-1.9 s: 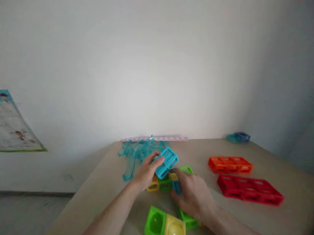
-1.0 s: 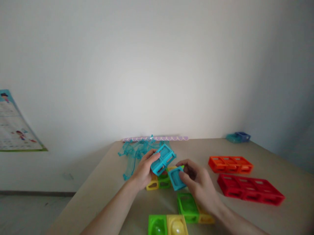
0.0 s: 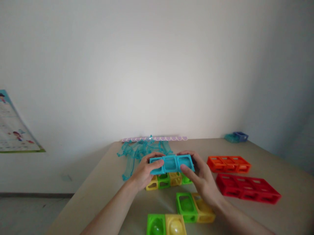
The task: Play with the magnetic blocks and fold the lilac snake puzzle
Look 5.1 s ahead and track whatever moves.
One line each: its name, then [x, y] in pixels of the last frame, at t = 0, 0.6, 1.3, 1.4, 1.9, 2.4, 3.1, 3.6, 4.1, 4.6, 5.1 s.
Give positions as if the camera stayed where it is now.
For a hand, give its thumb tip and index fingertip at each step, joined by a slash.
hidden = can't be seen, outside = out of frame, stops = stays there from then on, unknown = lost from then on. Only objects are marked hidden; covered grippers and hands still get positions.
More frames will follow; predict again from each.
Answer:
light blue two-cube magnetic block: [163, 164] [165, 164] [170, 163] [179, 150] [206, 151] [206, 151] [213, 160] stops
light blue magnetic cube: [185, 163] [187, 168] [191, 166] [198, 154] [220, 151] [222, 150] [231, 160] [234, 159] stops
orange magnetic block row: [229, 164] [229, 164] [229, 164] [229, 164] [229, 164] [229, 165] [242, 178] [235, 176] stops
red magnetic block slab: [248, 188] [248, 188] [248, 188] [248, 188] [248, 188] [243, 189] [265, 215] [267, 209] stops
yellow magnetic cube: [152, 183] [152, 183] [152, 183] [152, 183] [152, 183] [152, 183] [152, 183] [152, 183] [152, 183] [152, 183] [153, 173]
green magnetic cube: [163, 181] [163, 181] [163, 181] [163, 181] [163, 181] [163, 181] [163, 181] [163, 181] [163, 181] [163, 181] [166, 173]
left hand: [164, 161]/[164, 157] [169, 171]/[164, 154] [167, 169]/[163, 151] [166, 165]/[163, 151] [164, 162]/[164, 152] [164, 162]/[164, 152] [164, 164]/[165, 153] [164, 164]/[165, 153] [164, 164]/[164, 153] [164, 165]/[165, 154] [150, 155]/[151, 153]
right hand: [182, 165]/[183, 157] [180, 163]/[187, 159] [186, 163]/[180, 147] [194, 151]/[187, 138] [218, 149]/[210, 145] [208, 157]/[205, 147] [213, 167]/[209, 156] [231, 184]/[221, 167] [226, 182]/[214, 167] [211, 179]/[206, 161] [170, 179]/[167, 168]

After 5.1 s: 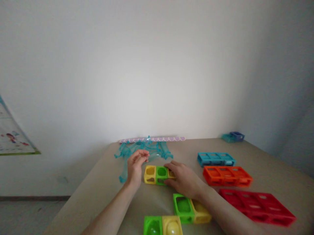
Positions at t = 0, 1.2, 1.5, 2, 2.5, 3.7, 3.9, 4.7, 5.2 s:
yellow magnetic cube: [150, 174] [144, 149] [142, 147] [148, 159] [155, 158] [149, 164] [151, 162] [144, 160] [149, 179]
green magnetic cube: [162, 175] [154, 156] [151, 157] [155, 169] [155, 174] [151, 179] [153, 177] [141, 190] [130, 204]
yellow magnetic cube: [172, 174] [165, 163] [164, 166] [167, 163] [163, 168] [159, 165] [162, 162] [142, 164] [149, 196]
green magnetic cube: hidden [174, 171] [175, 174] [174, 179] [177, 179] [172, 166] [175, 163] [137, 188] [143, 227]
green magnetic cube: [153, 226] [153, 226] [153, 226] [153, 226] [153, 226] [153, 226] [153, 226] [146, 224] [150, 216]
yellow magnetic cube: [172, 226] [172, 226] [172, 226] [172, 226] [172, 226] [172, 226] [172, 226] [164, 222] [166, 207]
left hand: [146, 157]/[147, 155] [149, 152]/[149, 149] [144, 150]/[147, 148] [150, 159]/[149, 148] [154, 158]/[156, 151] [151, 167]/[154, 156] [153, 164]/[155, 156] [140, 166]/[155, 158] [137, 195]/[163, 187]
right hand: [166, 181]/[164, 169] [165, 173]/[165, 155] [165, 175]/[162, 160] [169, 167]/[168, 161] [171, 161]/[159, 172] [170, 158]/[168, 162] [174, 154]/[170, 160] outside/[169, 223] [164, 211]/[163, 199]

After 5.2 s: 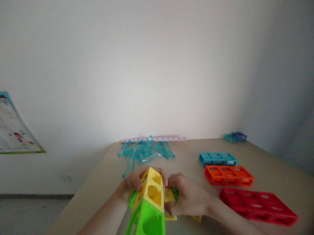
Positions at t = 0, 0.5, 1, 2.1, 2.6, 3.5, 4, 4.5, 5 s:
yellow magnetic cube: [153, 176] [147, 172] [152, 173] [158, 179] [157, 178] [152, 174] [154, 174] [154, 170] [151, 169]
green magnetic cube: [134, 199] [135, 197] [136, 195] [147, 195] [147, 189] [145, 189] [148, 187] [149, 186] [149, 185]
yellow magnetic cube: [153, 193] [143, 187] [153, 187] [168, 196] [166, 192] [160, 183] [166, 184] [167, 177] [164, 172]
green magnetic cube: [148, 221] [133, 217] [155, 214] [181, 219] [178, 215] [173, 205] [182, 199] [183, 187] [179, 173]
yellow magnetic cube: [198, 217] [198, 217] [198, 217] [198, 217] [198, 217] [184, 176] [179, 162] [171, 163] [165, 157]
green magnetic cube: [153, 211] [156, 204] hidden hidden hidden hidden hidden hidden hidden
yellow magnetic cube: [169, 204] [169, 194] [170, 171] [167, 169] [165, 165] [162, 160] [162, 160] [158, 157] [153, 155]
left hand: [141, 191]/[166, 184] [142, 177]/[159, 176] [141, 186]/[163, 176] [163, 189]/[172, 173] [161, 168]/[166, 170] [154, 159]/[160, 167] [159, 164]/[162, 163] [159, 160]/[163, 156] [160, 161]/[160, 153]
right hand: [167, 208]/[166, 197] [167, 187]/[170, 188] [173, 162]/[172, 171] [174, 166]/[169, 161] [174, 167]/[172, 164] [168, 201]/[163, 169] [180, 156]/[176, 155] [178, 162]/[171, 154] [171, 166]/[172, 154]

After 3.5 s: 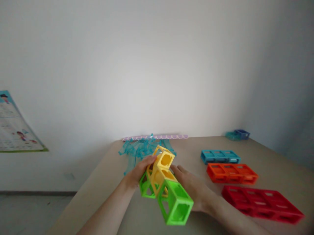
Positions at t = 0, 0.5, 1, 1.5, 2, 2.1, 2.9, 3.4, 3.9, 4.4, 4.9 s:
yellow magnetic cube: [154, 172] [156, 171] [156, 168] [153, 167] [142, 155] [141, 153] [138, 154] [150, 158] [159, 167] [204, 133] [211, 143]
green magnetic cube: [147, 187] [149, 185] [151, 183] [151, 182] [148, 167] [148, 164] [175, 166] [168, 168] stops
yellow magnetic cube: [162, 180] [169, 182] [169, 175] [166, 169] [152, 151] [149, 148] [144, 151] [160, 151] [173, 162] [210, 130] [212, 136]
green magnetic cube: [175, 202] [184, 196] [185, 185] [180, 171] [177, 174] [177, 178] [178, 193] stops
yellow magnetic cube: [185, 172] [181, 159] [173, 161] [167, 154] [149, 141] [147, 139] [144, 140] [152, 141] [166, 147] [203, 123] [208, 134]
yellow magnetic cube: [164, 157] [164, 157] [160, 155] [154, 153] [140, 143] [138, 141] [135, 141] [143, 148] [153, 153] [198, 128] [207, 142]
left hand: [156, 157]/[162, 164] [160, 161]/[164, 161] [161, 158]/[165, 154] [162, 159]/[161, 151] unknown
right hand: [170, 198]/[165, 167] [182, 154]/[178, 152] [180, 159]/[173, 151] [173, 164]/[174, 152] [171, 172]/[170, 164] [171, 174]/[169, 165] [181, 166]/[175, 168] [173, 168]/[169, 165] [171, 170]/[170, 153] [205, 132]/[214, 133] [206, 141]/[216, 137]

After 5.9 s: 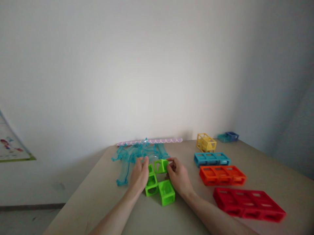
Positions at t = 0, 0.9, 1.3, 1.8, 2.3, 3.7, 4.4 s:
green magnetic cube: [161, 166] [162, 161] [160, 165] [156, 171] [162, 165] [157, 153] [160, 156]
green magnetic cube: [166, 193] [166, 193] [166, 193] [166, 193] [166, 193] [151, 184] [166, 170]
green magnetic cube: [152, 186] [155, 189] [159, 192] [159, 197] [160, 186] [150, 171] [153, 174]
green magnetic cube: [150, 171] [156, 174] [154, 176] [156, 184] [159, 175] [145, 156] [149, 159]
left hand: [146, 157]/[146, 159] [150, 162]/[151, 166] [151, 164]/[148, 175] [146, 160]/[150, 167] [157, 168]/[157, 173] [153, 159]/[150, 155] [157, 163]/[151, 154]
right hand: [169, 165]/[167, 161] [167, 161]/[167, 156] [164, 163]/[167, 169] [159, 183]/[153, 169] [163, 174]/[162, 164] [155, 184]/[162, 158] [169, 167]/[167, 164]

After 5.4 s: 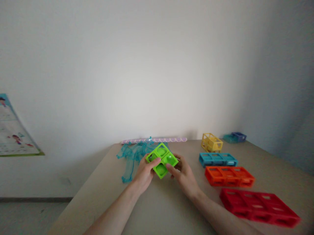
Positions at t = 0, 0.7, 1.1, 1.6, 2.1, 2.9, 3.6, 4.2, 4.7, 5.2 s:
green magnetic cube: [162, 151] [171, 160] [173, 160] [173, 160] [172, 160] [172, 157] [170, 160] [190, 128] [192, 134] [195, 141]
green magnetic cube: [170, 161] [171, 174] [172, 174] [172, 175] [172, 175] [173, 171] [170, 176] [192, 139] [194, 144] [195, 149]
green magnetic cube: [161, 170] [158, 174] [160, 173] [159, 173] [159, 173] [158, 172] [157, 176] [187, 136] [189, 142] [191, 147]
green magnetic cube: [153, 159] [159, 159] [160, 158] [160, 158] [160, 158] [157, 157] [157, 159] [185, 130] [188, 134] [191, 138]
left hand: [160, 158]/[158, 154] [167, 168]/[163, 157] [166, 167]/[163, 157] [167, 168]/[164, 156] [166, 166]/[163, 156] [164, 165]/[162, 156] [164, 165]/[160, 155] [163, 163]/[164, 158] [165, 164]/[166, 160] [159, 165]/[159, 162]
right hand: [168, 163]/[171, 156] [168, 164]/[172, 152] [169, 163]/[173, 152] [170, 163]/[173, 153] [171, 161]/[173, 152] [171, 160]/[171, 153] [166, 166]/[168, 156] [189, 128]/[191, 124] [186, 140]/[188, 137] [173, 155]/[171, 151]

